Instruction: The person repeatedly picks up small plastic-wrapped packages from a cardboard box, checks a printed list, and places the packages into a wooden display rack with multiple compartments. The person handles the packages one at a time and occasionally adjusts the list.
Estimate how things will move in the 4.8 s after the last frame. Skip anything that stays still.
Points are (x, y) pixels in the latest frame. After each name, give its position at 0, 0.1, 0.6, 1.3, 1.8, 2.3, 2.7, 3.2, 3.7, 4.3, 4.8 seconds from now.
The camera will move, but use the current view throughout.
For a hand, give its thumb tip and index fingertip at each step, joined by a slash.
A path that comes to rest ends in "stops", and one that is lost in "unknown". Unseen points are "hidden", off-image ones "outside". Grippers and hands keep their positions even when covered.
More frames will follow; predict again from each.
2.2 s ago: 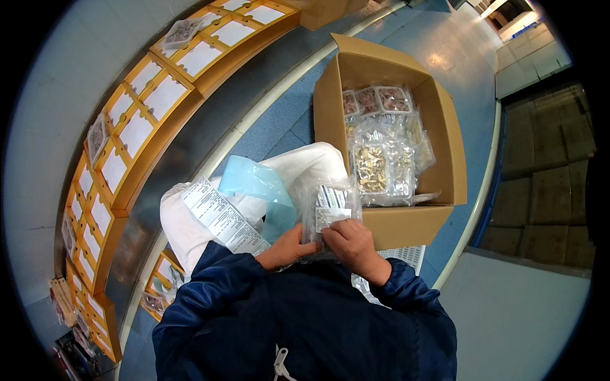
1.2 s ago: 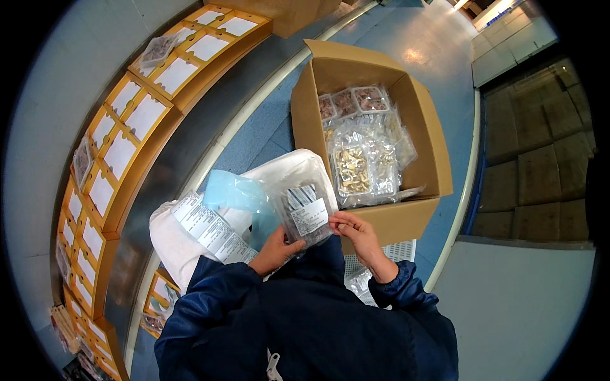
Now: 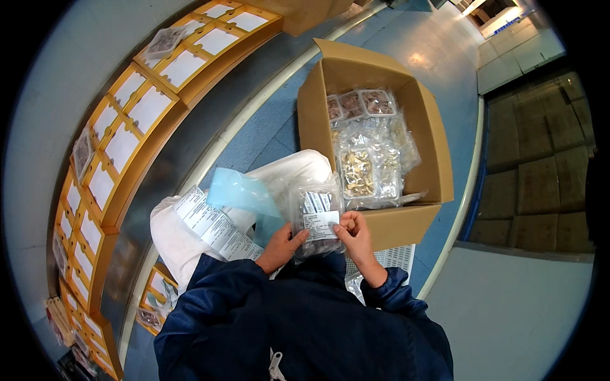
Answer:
clear wrapped tray of dark food: (317, 218) (319, 218) (316, 218) (318, 219) (319, 220) (317, 225) (320, 222) (326, 229) (428, 259) hidden hidden
blue backing strip of printed labels: (229, 211) (229, 211) (229, 211) (229, 211) (229, 211) (229, 211) (229, 211) (229, 211) (243, 213) (171, 234) (136, 241)
white printed label: (321, 225) (323, 226) (321, 225) (321, 228) (319, 225) (317, 228) (317, 226) (324, 240) (425, 260) hidden hidden
left hand: (306, 233)/(303, 232) (308, 234)/(304, 233) (306, 233)/(305, 229) (306, 234)/(306, 231) (306, 233)/(306, 230) (308, 243)/(307, 231) (308, 243)/(307, 232) (306, 254)/(303, 240) (241, 204)/(249, 199) (103, 232)/(100, 219) (91, 262)/(99, 257)
right hand: (336, 224)/(340, 228) (333, 226)/(338, 229) (333, 226)/(339, 226) (334, 225)/(343, 228) (355, 213)/(357, 209) (345, 202)/(326, 198) (342, 221)/(320, 222) (335, 222)/(355, 197) (440, 257)/(444, 258) (382, 126)/(380, 128) (379, 120)/(379, 123)

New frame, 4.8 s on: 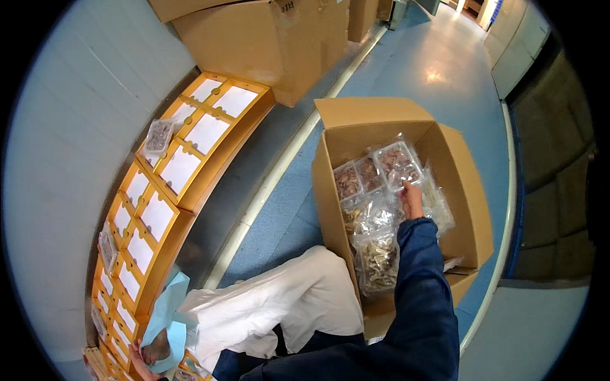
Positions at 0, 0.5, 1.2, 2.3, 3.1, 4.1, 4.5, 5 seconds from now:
clear wrapped tray of dark food: (398, 164) (358, 319) outside outside outside (319, 365) stops
blue backing strip of printed labels: (170, 324) (208, 320) (268, 309) (126, 351) (213, 328) (239, 317) stops
white printed label: hidden hidden (271, 332) (349, 301) (263, 336) (337, 335) (336, 336) (331, 335)
left hand: (128, 344)/(135, 341) (180, 317)/(192, 312) (249, 336)/(251, 326) outside/(104, 373) (256, 363)/(260, 342) (318, 343)/(312, 336) stops
right hand: (404, 180)/(404, 183) (391, 314)/(399, 303) (289, 341)/(295, 334) (367, 305)/(365, 298) (278, 337)/(275, 325) (344, 333)/(348, 331) stops

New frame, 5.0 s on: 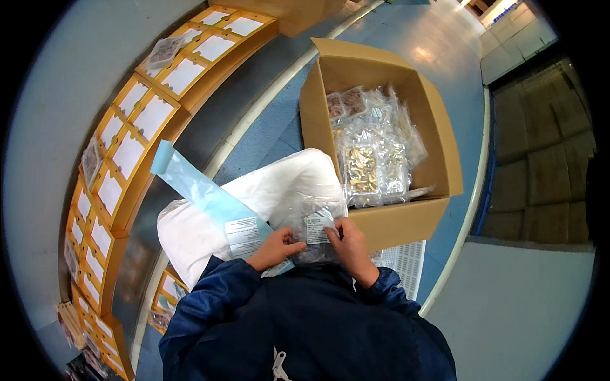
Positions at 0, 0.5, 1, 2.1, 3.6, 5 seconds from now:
clear wrapped tray of dark food: (353, 101) (353, 101) (353, 101) (353, 101) (325, 206) (324, 236)
blue backing strip of printed labels: (227, 211) (227, 211) (227, 211) (225, 210) (224, 218) (243, 214)
left hand: (304, 246)/(297, 240) (304, 244)/(295, 243) (304, 244)/(296, 242) (268, 220)/(268, 217) (205, 229)/(209, 226) (220, 204)/(242, 201)
right hand: (328, 228)/(336, 229) (333, 230)/(322, 219) (327, 215)/(322, 200) (374, 137)/(375, 131) (379, 210)/(369, 205) (312, 224)/(301, 203)

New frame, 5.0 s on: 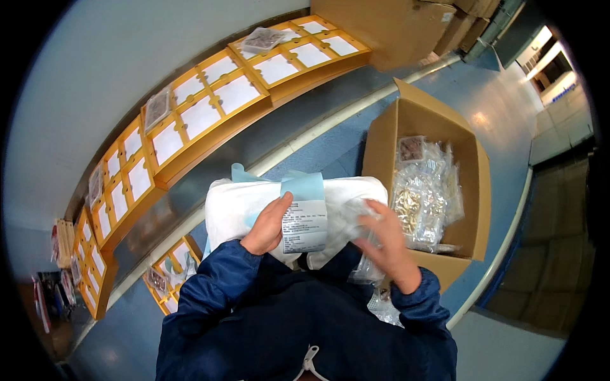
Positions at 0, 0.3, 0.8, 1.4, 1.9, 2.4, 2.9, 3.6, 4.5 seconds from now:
clear wrapped tray of dark food: (369, 252) (397, 244) (397, 244) (397, 244) (397, 244) (397, 244) (366, 250) (361, 243) (361, 243)
blue backing strip of printed labels: (303, 210) (307, 195) (308, 205) (294, 225) (309, 206) (309, 206) (309, 206) (308, 199) (307, 197)
white printed label: (305, 211) (315, 216) (318, 232) (391, 206) (337, 219) (421, 238) (391, 225) (363, 246) (360, 246)
left hand: (287, 193)/(306, 198) (316, 228)/(323, 215) (317, 239)/(319, 228) (273, 256)/(304, 246) (328, 252)/(339, 234) (330, 269)/(342, 246) (343, 268)/(342, 261) (333, 243)/(327, 246) (333, 244)/(326, 247)
right hand: (361, 239)/(362, 217) (324, 231)/(326, 209) (329, 233)/(328, 221) (412, 212)/(413, 203) (355, 229)/(364, 215) (428, 244)/(427, 240) (400, 233)/(400, 225) (373, 244)/(378, 245) (371, 246)/(376, 247)

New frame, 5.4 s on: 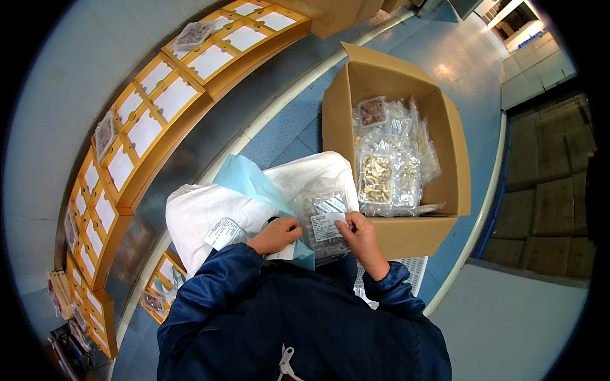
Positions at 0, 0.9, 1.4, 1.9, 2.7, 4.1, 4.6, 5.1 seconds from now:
clear wrapped tray of dark food: (326, 226) (326, 226) (326, 226) (399, 265) hidden hidden hidden hidden
clear wrapped tray of dark food: (372, 112) (372, 112) (372, 112) (372, 112) (372, 112) (342, 205) (309, 239) (309, 239)
blue backing strip of printed labels: (253, 192) (257, 192) (257, 192) (276, 204) (287, 187) (193, 183) (253, 198) (262, 210)
white printed label: (328, 226) (331, 225) (330, 230) (399, 269) hidden hidden hidden hidden
white printed label: hidden hidden hidden hidden hidden hidden (260, 205) (292, 208)
left hand: (301, 230)/(295, 234) (302, 233)/(298, 235) (301, 235)/(295, 239) (275, 193)/(282, 194) (272, 198)/(275, 185) (158, 187)/(158, 174) (252, 217)/(256, 207) (256, 236)/(257, 228)
right hand: (338, 223)/(346, 226) (324, 238)/(311, 228) (364, 197)/(367, 181) (403, 254)/(412, 233) (314, 187)/(305, 188) (330, 253)/(333, 249) (291, 232)/(284, 216) (293, 206)/(298, 210)

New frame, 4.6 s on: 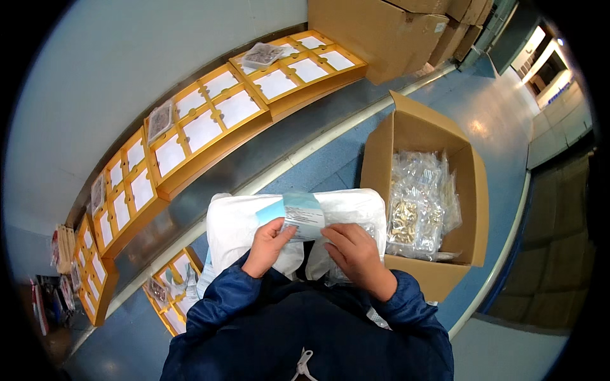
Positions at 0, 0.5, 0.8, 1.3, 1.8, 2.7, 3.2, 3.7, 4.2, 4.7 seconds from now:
clear wrapped tray of dark food: (345, 252) (345, 252) (345, 252) (345, 252) (345, 252) (356, 253) (355, 252) (358, 254) (362, 255) (408, 301)
blue backing strip of printed labels: (297, 213) (301, 226) (197, 217) (254, 209) (254, 209) (276, 210) stops
white printed label: (305, 219) (331, 228) (375, 188) (281, 200) (357, 207) (361, 260) (357, 258) (355, 257) (360, 260) (412, 304)
left hand: (293, 229)/(298, 222) (295, 246)/(297, 239) (184, 229)/(177, 205) (282, 241)/(288, 231) (260, 247)/(263, 213) (341, 268)/(342, 251) (341, 268)/(342, 252) (338, 267)/(338, 256) (341, 269)/(341, 256) (332, 225)/(333, 212)
right hand: (328, 247)/(327, 231) (332, 226)/(335, 231) (391, 187)/(387, 191) (289, 235)/(274, 226) (369, 208)/(372, 207) (369, 255)/(372, 254) (365, 255)/(370, 254) (384, 251)/(381, 243) (382, 237)/(398, 221) (423, 291)/(430, 276)

